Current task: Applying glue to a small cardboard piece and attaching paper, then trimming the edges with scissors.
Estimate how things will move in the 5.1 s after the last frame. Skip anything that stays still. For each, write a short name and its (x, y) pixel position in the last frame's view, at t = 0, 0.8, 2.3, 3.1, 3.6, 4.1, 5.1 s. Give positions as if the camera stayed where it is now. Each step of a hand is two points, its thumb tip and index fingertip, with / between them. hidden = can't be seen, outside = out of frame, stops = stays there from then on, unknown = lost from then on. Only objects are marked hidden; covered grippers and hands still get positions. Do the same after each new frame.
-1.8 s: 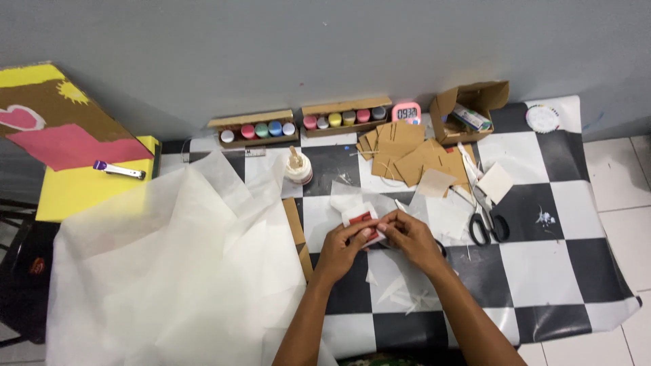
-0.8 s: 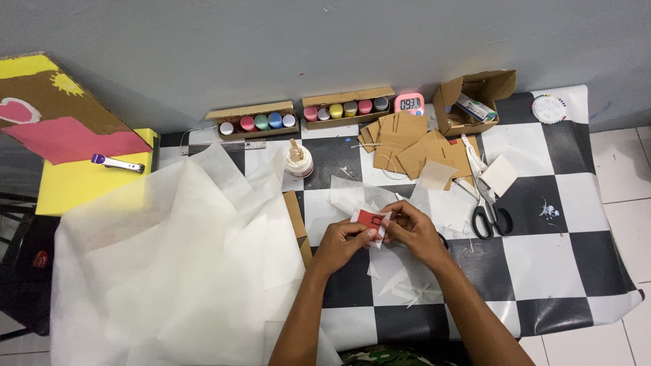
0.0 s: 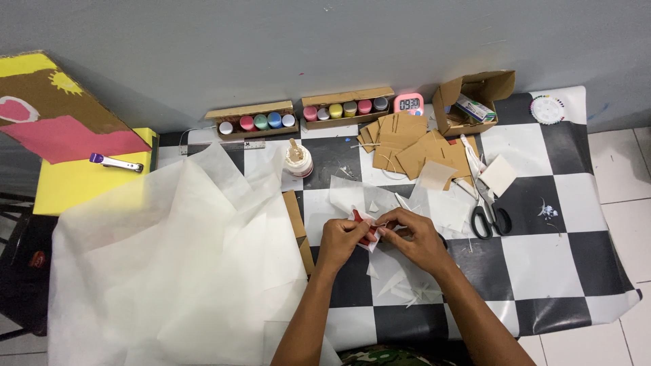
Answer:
black-handled scissors: (439, 239) (439, 239) (424, 225) (421, 225) (415, 222) (420, 224) (419, 225)
right hand: (379, 230)/(376, 222) (380, 230)/(374, 224) (438, 243)/(430, 225) (447, 237)/(427, 219) (438, 223)/(423, 215) (443, 232)/(425, 216) (438, 232)/(425, 220)

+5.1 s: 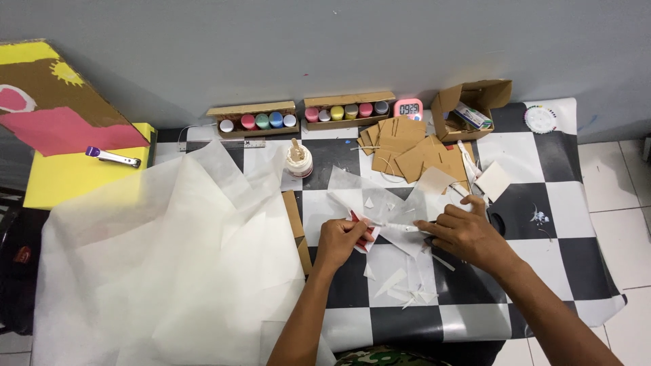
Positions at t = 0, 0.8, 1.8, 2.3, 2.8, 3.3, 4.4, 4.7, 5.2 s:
red cardboard piece with white paper: (363, 231) (366, 234) (368, 209) (352, 206) (356, 215) (361, 217) (365, 221) (365, 220) (360, 223)
left hand: (368, 224)/(374, 237) (369, 230)/(376, 243) (365, 223)/(347, 189) (362, 219)/(354, 193) (353, 216)/(359, 202) (358, 221)/(336, 193) (356, 221)/(347, 190) (353, 220)/(347, 195) (369, 222)/(377, 210)
right hand: (433, 236)/(421, 224) (425, 234)/(419, 216) (381, 223)/(387, 214) (358, 227)/(364, 221) (383, 214)/(382, 211) (368, 224)/(373, 210) (375, 213)/(376, 217) (377, 213)/(379, 217) (374, 219)/(377, 220)

